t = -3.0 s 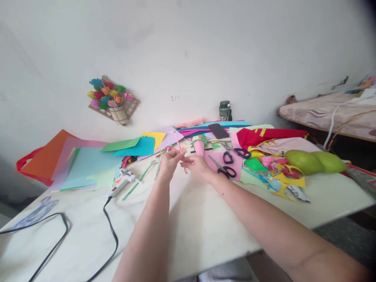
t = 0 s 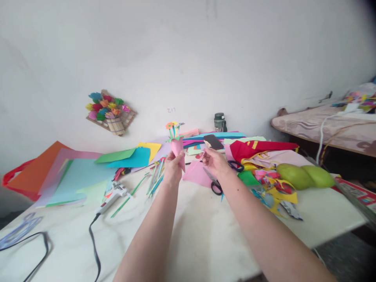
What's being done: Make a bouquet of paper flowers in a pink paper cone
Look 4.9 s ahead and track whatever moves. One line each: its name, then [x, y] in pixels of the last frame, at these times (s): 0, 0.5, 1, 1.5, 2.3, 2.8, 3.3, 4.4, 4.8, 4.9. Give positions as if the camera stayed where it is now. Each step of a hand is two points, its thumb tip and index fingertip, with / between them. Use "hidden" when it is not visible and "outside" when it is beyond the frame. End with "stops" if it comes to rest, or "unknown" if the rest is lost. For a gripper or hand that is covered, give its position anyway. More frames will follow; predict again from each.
pink paper cone bouquet with green rim: [178, 150] [168, 162] [171, 162] [169, 164] hidden hidden [162, 164] [170, 165] stops
pale yellow paper flower on pink stem: [201, 154] [201, 137] [189, 139] [179, 140] [179, 140] [177, 144] [173, 145] hidden hidden hidden
left hand: [183, 152]/[178, 148] [183, 165]/[172, 162] [183, 166]/[175, 165] [182, 166]/[175, 163] unknown
right hand: [205, 147]/[207, 151] [209, 124]/[209, 130] [194, 126]/[193, 130] [174, 141]/[181, 149] [176, 144]/[178, 150] [173, 151]/[174, 157] [174, 154]/[174, 158] [181, 155]/[178, 156] stops

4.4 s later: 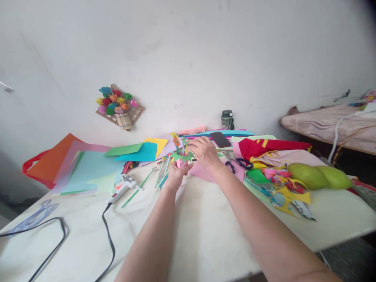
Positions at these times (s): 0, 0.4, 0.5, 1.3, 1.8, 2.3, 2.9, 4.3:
pink paper cone bouquet with green rim: [182, 159] [182, 159] [182, 159] [178, 158] [178, 163] [177, 167] [176, 168] [177, 165]
pale yellow paper flower on pink stem: hidden hidden hidden [195, 149] [185, 153] [182, 154] [179, 154] [183, 152]
left hand: [193, 164]/[186, 167] [194, 162]/[187, 164] [194, 162]/[186, 163] [190, 159]/[183, 163] [188, 164]/[186, 168] [175, 166]/[186, 163] [171, 164]/[185, 165] [184, 166]/[182, 166]
right hand: [189, 150]/[186, 151] [189, 150]/[187, 153] [189, 150]/[187, 153] [194, 148]/[186, 136] [203, 145]/[198, 142] [194, 146]/[195, 154] [189, 147]/[191, 154] [189, 149]/[186, 153]

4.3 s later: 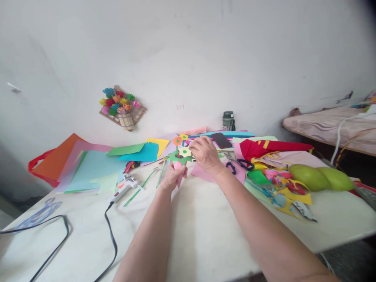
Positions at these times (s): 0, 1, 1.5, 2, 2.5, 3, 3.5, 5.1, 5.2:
pale yellow paper flower on pink stem: [184, 152] [186, 156] [187, 156] [179, 156] [172, 160] [172, 154] [173, 153] [181, 161] [173, 161]
right hand: [190, 150]/[187, 153] [192, 152]/[188, 153] [194, 153]/[185, 150] [202, 144]/[195, 139] [193, 154]/[190, 151] [187, 153]/[188, 151] [191, 153]/[190, 151] [201, 140]/[200, 144] [200, 143]/[200, 143]

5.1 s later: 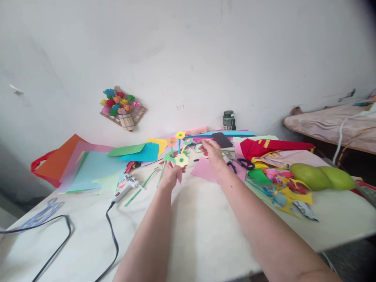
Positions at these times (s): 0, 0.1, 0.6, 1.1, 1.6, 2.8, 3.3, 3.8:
pink paper cone bouquet with green rim: [176, 166] [179, 167] [178, 168] [180, 171] [181, 171] [176, 162] [176, 157] [181, 155]
pale yellow paper flower on pink stem: [182, 161] [173, 161] [162, 155] [169, 154] [168, 155] [152, 157] [161, 163] hidden
left hand: [184, 166]/[181, 163] [184, 167]/[184, 166] [178, 166]/[186, 165] [182, 168]/[190, 168] [185, 168]/[191, 168] [186, 159]/[182, 157] [185, 156]/[180, 157] unknown
right hand: [201, 140]/[200, 144] [200, 143]/[200, 142] [194, 150]/[190, 148] [191, 153]/[188, 151] [189, 153]/[190, 155] [195, 153]/[191, 151] [189, 161]/[181, 155] [181, 164]/[182, 155]

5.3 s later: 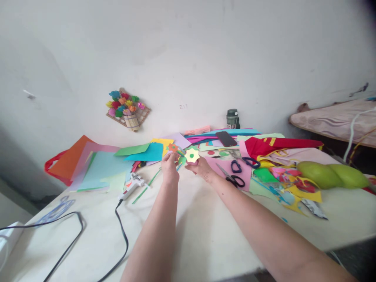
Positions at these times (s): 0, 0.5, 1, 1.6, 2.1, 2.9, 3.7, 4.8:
pink paper cone bouquet with green rim: [187, 160] [188, 160] [192, 163] [198, 167] [200, 166] [201, 166] [201, 167] [201, 162]
pale yellow paper flower on pink stem: [192, 156] [191, 159] [196, 153] [202, 145] [202, 144] [202, 143] [201, 143] [208, 140]
left hand: [177, 152]/[176, 156] [177, 151]/[177, 155] [178, 149]/[178, 153] [182, 154]/[180, 154] [186, 151]/[182, 154] [191, 151]/[190, 149] [191, 153]/[190, 149] [182, 156]/[180, 148]

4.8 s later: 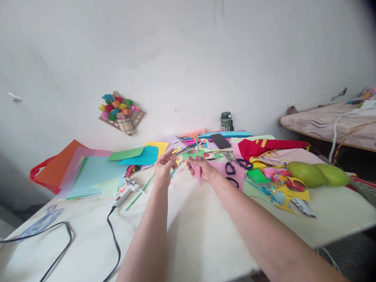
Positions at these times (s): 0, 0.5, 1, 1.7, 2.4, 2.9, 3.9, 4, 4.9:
pink paper cone bouquet with green rim: [196, 165] [192, 162] [182, 161] [182, 162] [185, 164] [185, 165] [182, 165] stops
left hand: [177, 159]/[175, 151] [191, 172]/[188, 164] [188, 164]/[185, 158] [188, 162]/[182, 162] [189, 165]/[188, 162] [189, 165]/[188, 162] [184, 163]/[186, 164] stops

